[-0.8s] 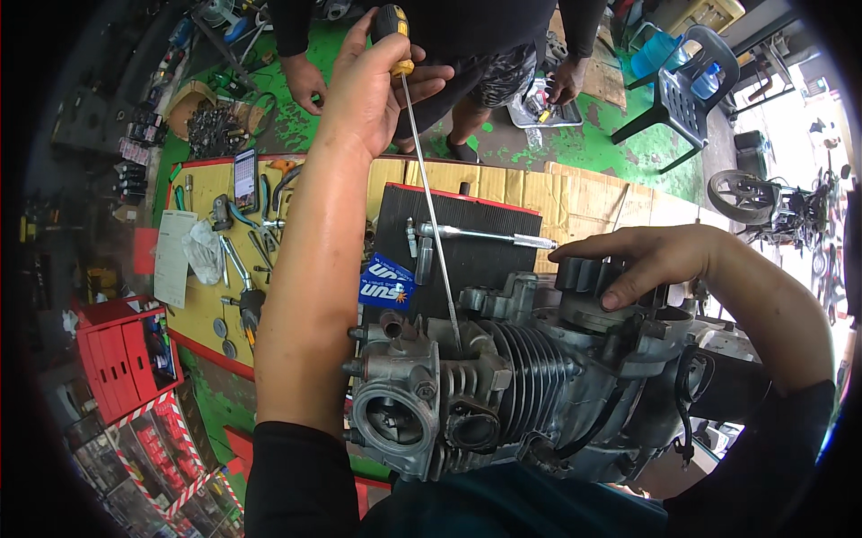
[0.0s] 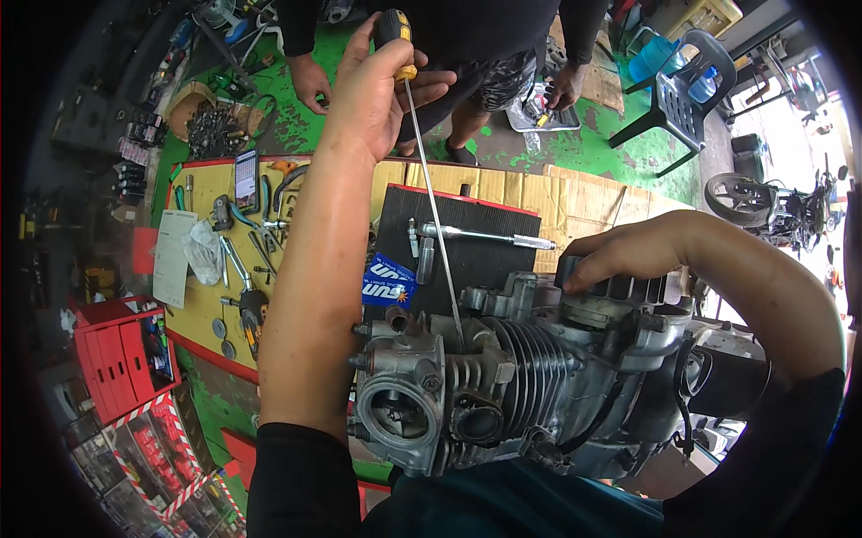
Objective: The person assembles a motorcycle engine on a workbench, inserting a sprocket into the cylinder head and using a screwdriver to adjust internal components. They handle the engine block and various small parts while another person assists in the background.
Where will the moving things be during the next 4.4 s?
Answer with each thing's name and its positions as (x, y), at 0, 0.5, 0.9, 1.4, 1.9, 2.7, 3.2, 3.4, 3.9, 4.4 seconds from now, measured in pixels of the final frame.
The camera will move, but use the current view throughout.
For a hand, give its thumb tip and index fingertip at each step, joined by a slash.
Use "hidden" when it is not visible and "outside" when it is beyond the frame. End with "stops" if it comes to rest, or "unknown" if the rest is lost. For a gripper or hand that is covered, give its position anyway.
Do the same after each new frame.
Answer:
right hand: (567, 289)/(567, 282) (563, 286)/(564, 296) (561, 286)/(562, 297) (567, 281)/(566, 286) (577, 290)/(563, 266) (589, 292)/(558, 272) (595, 297)/(558, 264) (597, 299)/(558, 261) (601, 301)/(558, 262) (583, 293)/(561, 269)

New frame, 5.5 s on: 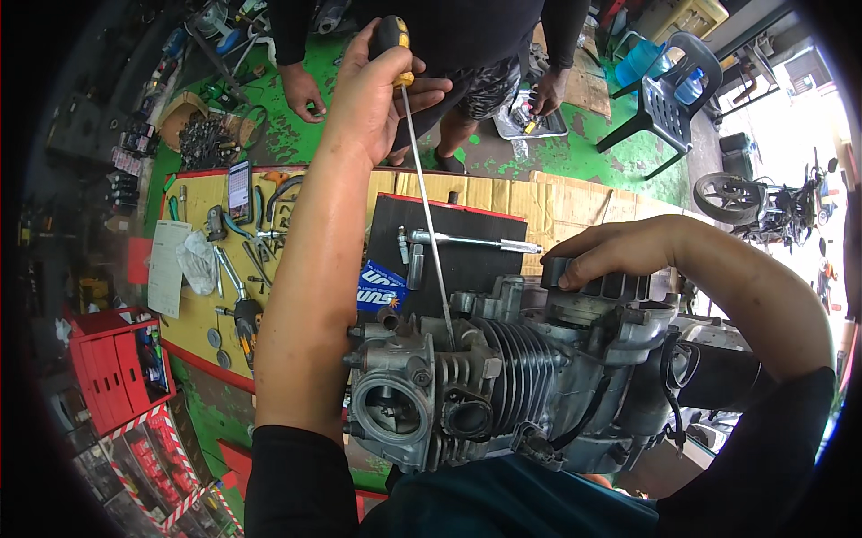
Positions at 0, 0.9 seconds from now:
long screwdriver with black and yellow handle: (419, 169) (354, 160)
engine flywheel with black cooling fan: (597, 282) (589, 299)
left hand: (408, 55)/(384, 24) (356, 55)/(363, 37)

